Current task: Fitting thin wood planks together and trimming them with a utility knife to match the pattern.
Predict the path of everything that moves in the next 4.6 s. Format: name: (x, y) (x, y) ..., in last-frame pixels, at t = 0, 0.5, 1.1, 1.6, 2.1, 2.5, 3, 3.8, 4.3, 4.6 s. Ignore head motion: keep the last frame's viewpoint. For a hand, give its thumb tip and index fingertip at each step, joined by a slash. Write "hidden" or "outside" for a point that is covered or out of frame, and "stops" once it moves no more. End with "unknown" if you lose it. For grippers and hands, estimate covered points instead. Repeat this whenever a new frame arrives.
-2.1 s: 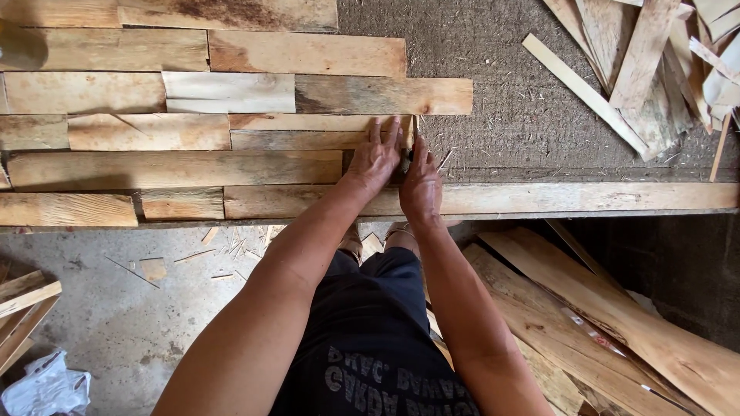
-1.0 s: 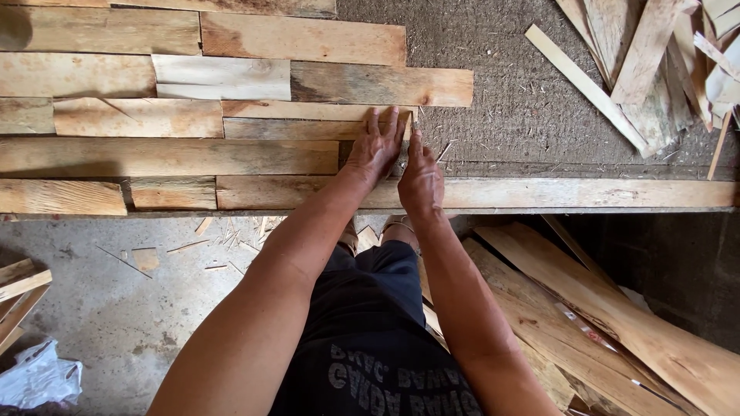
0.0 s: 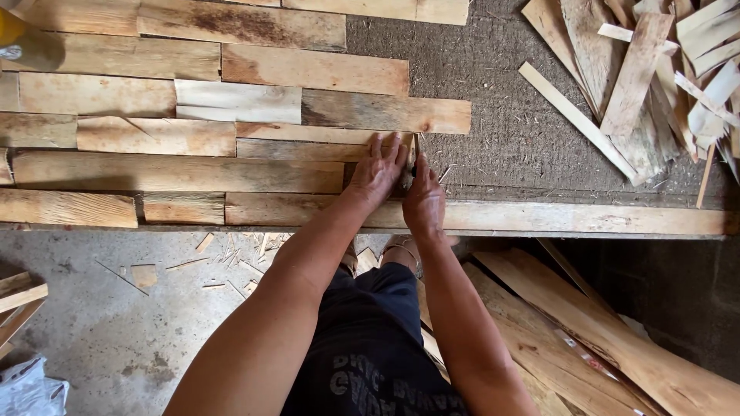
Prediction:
right hand: (419, 184)/(424, 153) (419, 187)/(421, 151) (415, 187)/(416, 154) (419, 194)/(419, 167) (409, 191)/(418, 156) (409, 192)/(417, 154) (414, 182)/(412, 151) (412, 184)/(415, 158) (402, 187)/(413, 150) (413, 185)/(417, 144)

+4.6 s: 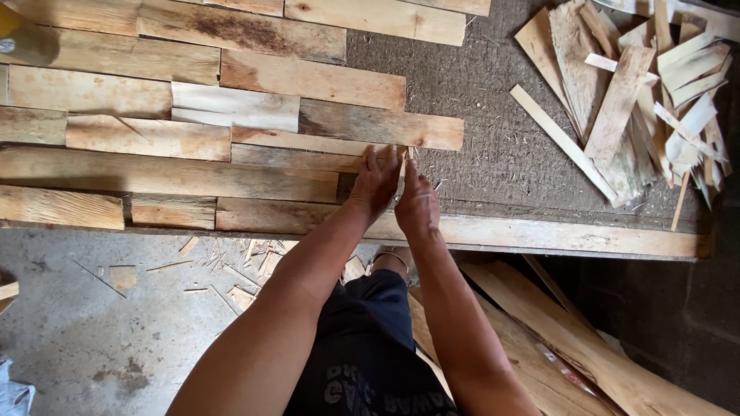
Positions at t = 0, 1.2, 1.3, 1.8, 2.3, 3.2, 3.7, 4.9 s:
red utility knife: (408, 169) (449, 144) (451, 143) (427, 173) (375, 188) (423, 187) (374, 200) (598, 147)
long narrow pale wood strip: (563, 142) (563, 142) (563, 142) (563, 142) (563, 142) (563, 142) (563, 142) (537, 129)
left hand: (391, 179)/(400, 153) (386, 180)/(397, 157) (387, 178)/(395, 156) (376, 178)/(384, 157) (257, 265)/(257, 255) (258, 309)/(251, 299) (249, 311)/(244, 304) (296, 262)/(278, 266)
right hand: (413, 197)/(417, 158) (416, 158)/(422, 155) (416, 161)/(423, 158) (393, 186)/(397, 186) (358, 220)/(358, 213) (427, 215)/(424, 209) (396, 232)/(393, 228) (587, 171)/(602, 156)

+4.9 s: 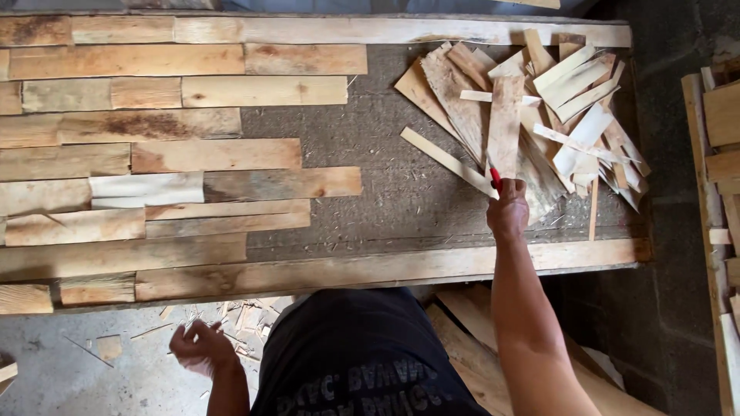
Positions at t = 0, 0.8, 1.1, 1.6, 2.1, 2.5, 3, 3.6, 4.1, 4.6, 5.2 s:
red utility knife: (494, 176) (588, 143) (542, 134) (502, 148) (467, 150) (443, 114) (443, 115) (589, 103) (663, 78) (501, 179) (479, 193)
long narrow pale wood strip: (449, 162) (564, 89) (574, 112) stops
short wood plank with brown-stained end: (505, 127) (505, 127) (505, 127) (494, 131) (403, 176) (388, 187) (395, 189) (425, 175) (424, 174) (404, 168) (389, 171)
wide tan wood plank with dark knot: hidden hidden hidden hidden hidden hidden hidden (553, 103) (607, 108) (562, 139) (562, 139)
wide weathered plank with jagged end: (471, 125) (471, 125) (471, 125) (471, 125) (471, 125) (471, 125) (501, 141) (499, 99) (498, 127) stops
left hand: (195, 324)/(182, 329) (351, 218)/(348, 213) (395, 231)/(390, 227) (429, 216)/(422, 210) (412, 191)/(415, 197) (398, 203)/(403, 207) (404, 200)/(406, 203) (427, 192)/(427, 189) (421, 198)/(419, 191) (409, 195)/(407, 188) (388, 200)/(384, 192)
right hand: (489, 200)/(499, 184) (584, 145)/(595, 149) (522, 149)/(540, 136) (496, 164)/(512, 144) (469, 158)/(473, 155) (450, 130)/(460, 117) (459, 120)/(465, 118) (579, 106)/(586, 109) (652, 88)/(652, 90) (497, 191)/(503, 185) (496, 198)/(499, 199)

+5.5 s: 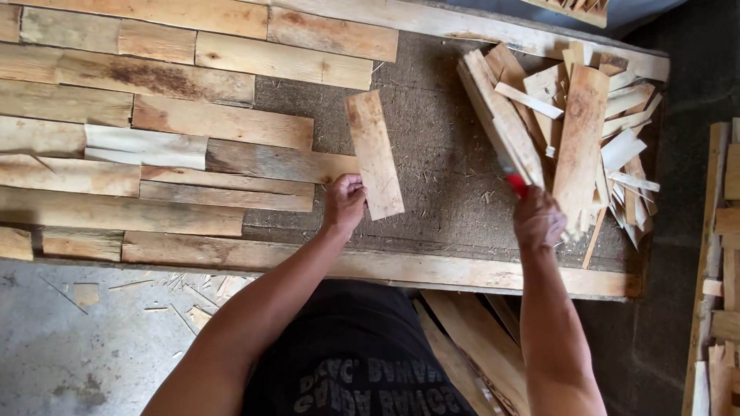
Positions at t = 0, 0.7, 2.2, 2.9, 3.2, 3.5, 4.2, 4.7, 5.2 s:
red utility knife: (515, 180) (402, 198) (458, 194) (444, 161) stops
short wood plank with brown-stained end: (375, 155) (333, 175) (416, 163) (430, 119) stops
long light orange wood plank: (486, 127) (419, 160) (440, 173) (429, 177) stops
left hand: (366, 189)/(366, 181) (330, 207)/(328, 198) (398, 186)/(399, 183) (407, 145)/(408, 137) (408, 144)/(407, 140) (409, 142)/(402, 140) (410, 142)/(411, 139) stops
right hand: (528, 187)/(526, 202) (413, 203)/(418, 215) (444, 203)/(449, 202) (432, 171)/(443, 158) (430, 168)/(442, 158) (432, 170)/(440, 158) (432, 169)/(442, 158) stops

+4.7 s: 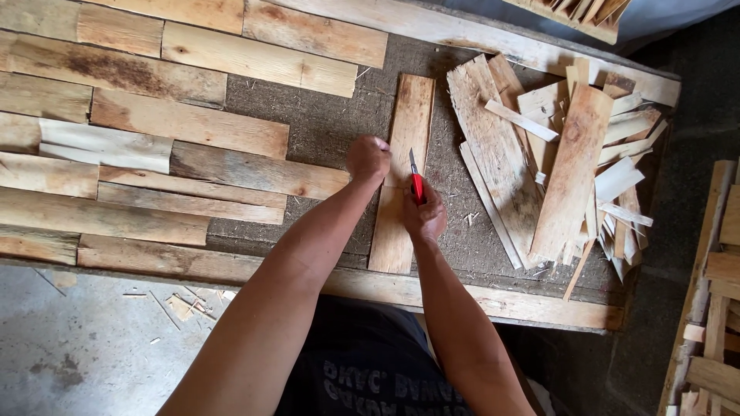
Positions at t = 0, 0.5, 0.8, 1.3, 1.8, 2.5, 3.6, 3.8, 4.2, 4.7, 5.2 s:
red utility knife: (416, 183) (415, 182) (416, 182) (414, 183) (416, 183) (413, 185) (435, 182) (444, 168) (431, 126) (429, 118) (428, 117)
left hand: (385, 153)/(383, 149) (385, 153)/(386, 149) (386, 152)/(386, 149) (387, 153)/(387, 149) (385, 151)/(377, 149) (387, 152)/(386, 152) (404, 146)/(401, 141) (402, 151)/(404, 134) (403, 164)/(398, 160) (393, 168)/(409, 135) (394, 167)/(407, 140)
right hand: (405, 189)/(417, 177) (406, 186)/(415, 177) (404, 186)/(417, 176) (404, 186)/(416, 178) (405, 184)/(418, 178) (405, 185)/(416, 179) (420, 187)/(431, 177) (438, 177)/(447, 159) (429, 135)/(438, 111) (420, 130)/(438, 109) (429, 137)/(438, 105)

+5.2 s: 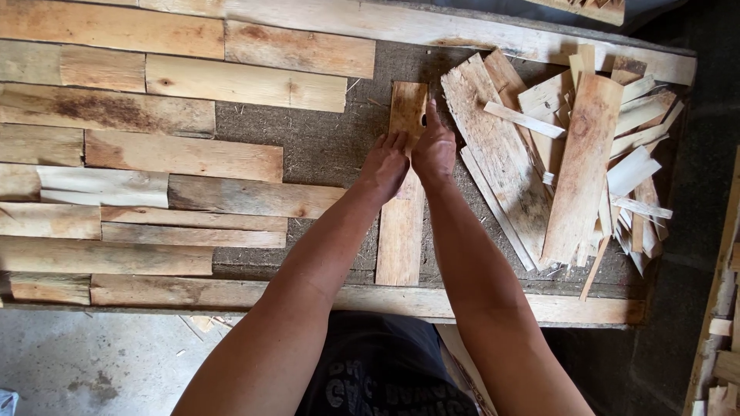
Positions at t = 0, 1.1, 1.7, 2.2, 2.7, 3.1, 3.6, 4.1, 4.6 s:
red utility knife: (427, 113) (433, 129) (435, 142) (434, 150) (435, 159) (434, 167) (433, 177) (433, 189) (430, 201)
left hand: (395, 168)/(407, 138) (396, 175)/(416, 141) (399, 183)/(402, 158) (406, 184)/(413, 144) (411, 169)/(402, 163) (400, 171)/(403, 157) (400, 166)/(404, 155) (404, 172)/(407, 147) (406, 183)/(401, 156)
right hand: (429, 134)/(437, 99) (437, 146)/(440, 118) (442, 155)/(441, 130) (441, 165)/(436, 141) (442, 173)/(438, 149) (440, 182)/(437, 157) (439, 192)/(434, 171) (437, 204)/(436, 180) (436, 217)/(435, 192)

